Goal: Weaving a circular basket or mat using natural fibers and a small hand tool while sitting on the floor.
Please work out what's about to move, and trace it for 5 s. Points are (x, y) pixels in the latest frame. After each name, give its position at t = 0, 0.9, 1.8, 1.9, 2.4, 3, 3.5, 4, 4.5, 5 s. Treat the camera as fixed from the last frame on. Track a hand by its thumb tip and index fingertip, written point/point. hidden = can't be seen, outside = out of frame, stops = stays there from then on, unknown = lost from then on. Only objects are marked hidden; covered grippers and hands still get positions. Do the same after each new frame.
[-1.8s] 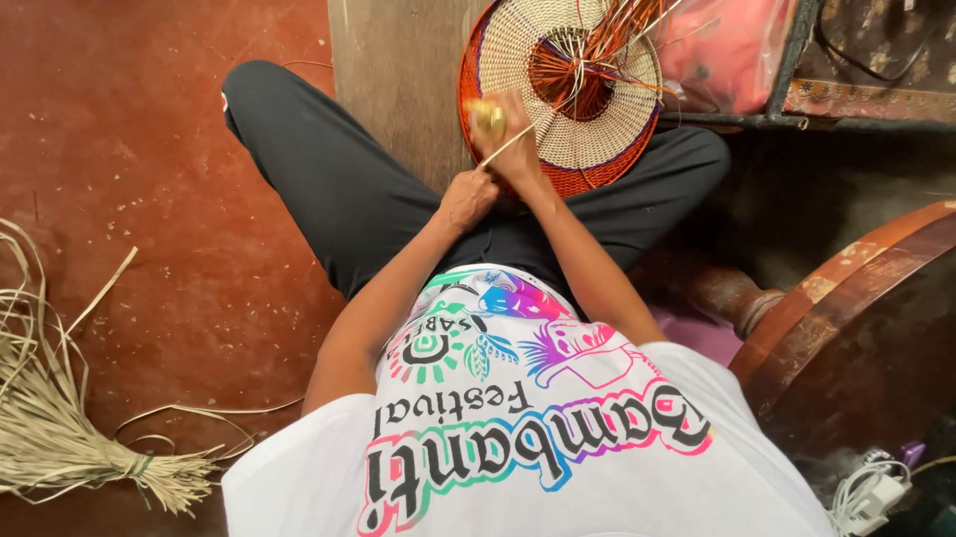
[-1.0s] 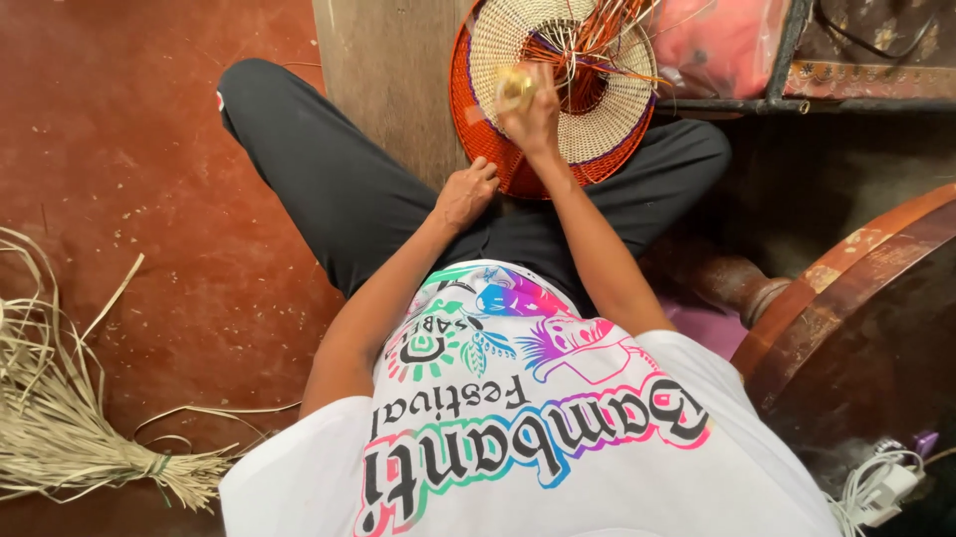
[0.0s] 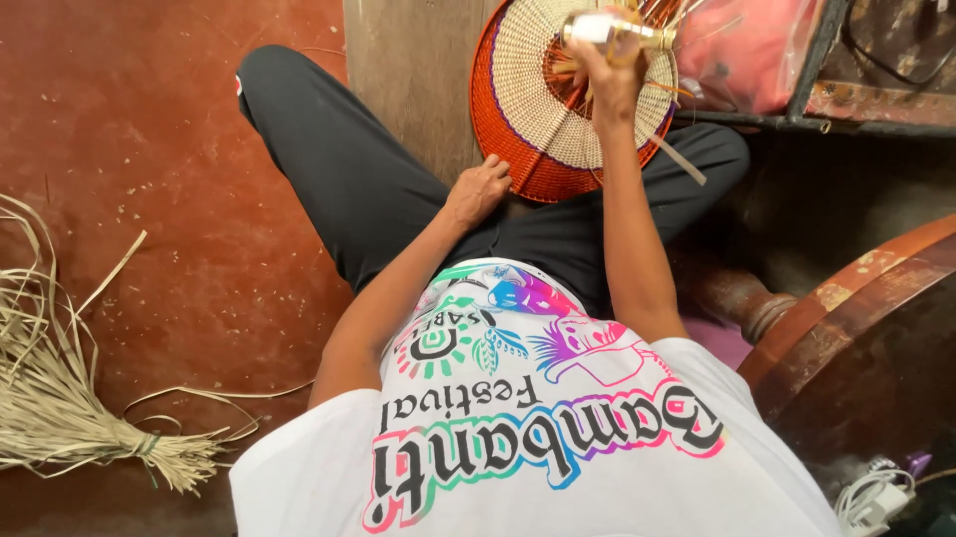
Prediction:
round orange and cream woven basket: (574, 87) (574, 82) (565, 37) (561, 25) (583, 42) (577, 88) stops
small glass bottle with gold neck: (612, 33) (533, 132) (602, 112) (606, 118) (607, 128) (543, 135) (535, 108) (531, 89) (521, 67) (497, 53)
left hand: (505, 183)/(503, 186) (494, 55)/(520, 32) (499, 128)/(496, 111) (500, 109)/(494, 87) (546, 154)/(550, 144) (521, 198)/(519, 195) stops
right hand: (569, 44)/(590, 22) (506, 143)/(527, 109) (564, 119)/(600, 89) (569, 127)/(605, 95) (572, 135)/(610, 107) (520, 139)/(542, 113) (513, 111)/(535, 79) (501, 96)/(530, 73) (498, 69)/(509, 63) (479, 65)/(483, 48)

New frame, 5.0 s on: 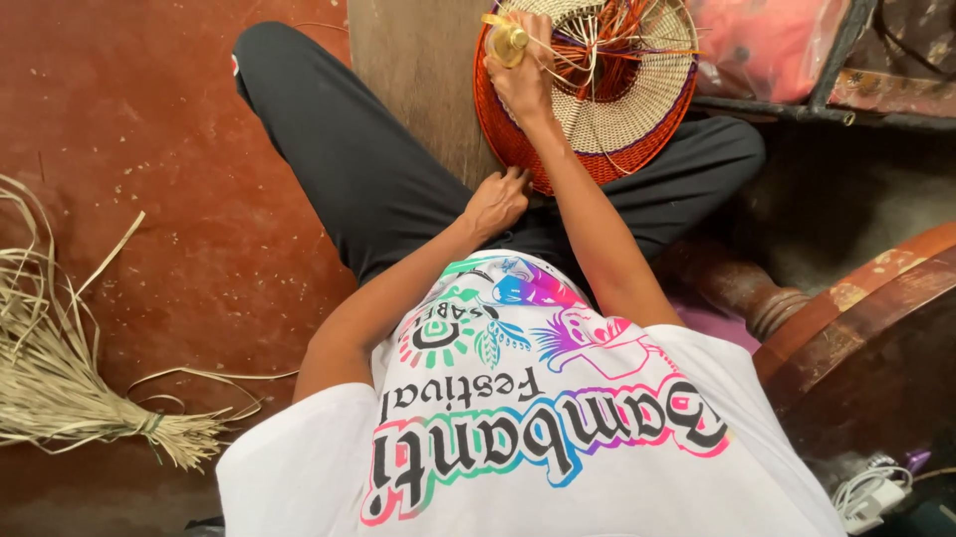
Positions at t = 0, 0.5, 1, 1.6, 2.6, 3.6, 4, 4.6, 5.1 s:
round orange and cream woven basket: (586, 79) (588, 87) (601, 67) (608, 61) (591, 64) (593, 66) (594, 70) (590, 64) (593, 62)
small glass bottle with gold neck: (508, 42) (499, 88) (514, 68) (536, 115) (508, 53) (529, 96) (539, 124) (544, 118) (536, 112)
left hand: (522, 197)/(522, 190) (520, 200)/(525, 195) (525, 173)/(526, 171) (537, 176)/(535, 176) (526, 182)/(530, 167) (525, 194)/(536, 181) (525, 189)/(534, 182) (522, 191)/(530, 187) (523, 195)/(524, 190)
right hand: (489, 54)/(494, 36) (481, 94)/(490, 77) (495, 95)/(507, 50) (518, 124)/(533, 95) (490, 62)/(509, 30) (512, 97)/(528, 75) (517, 120)/(536, 93) (523, 123)/(545, 92) (520, 110)/(537, 84)

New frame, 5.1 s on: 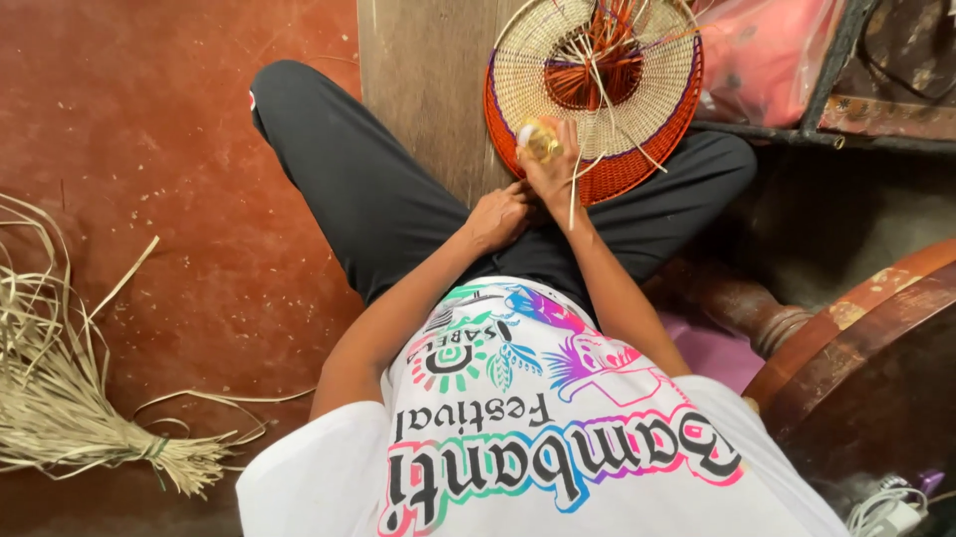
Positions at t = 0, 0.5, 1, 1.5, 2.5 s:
small glass bottle with gold neck: (538, 142) (540, 75) (536, 49) (540, 80) (535, 169)
left hand: (527, 222)/(528, 216) (530, 216)/(544, 196) (526, 207)/(539, 191) (530, 205)/(535, 200) (511, 215)/(522, 199)
right hand: (521, 139)/(538, 115) (523, 89)/(538, 57) (519, 75)/(538, 38) (523, 92)/(536, 70) (519, 174)/(532, 144)

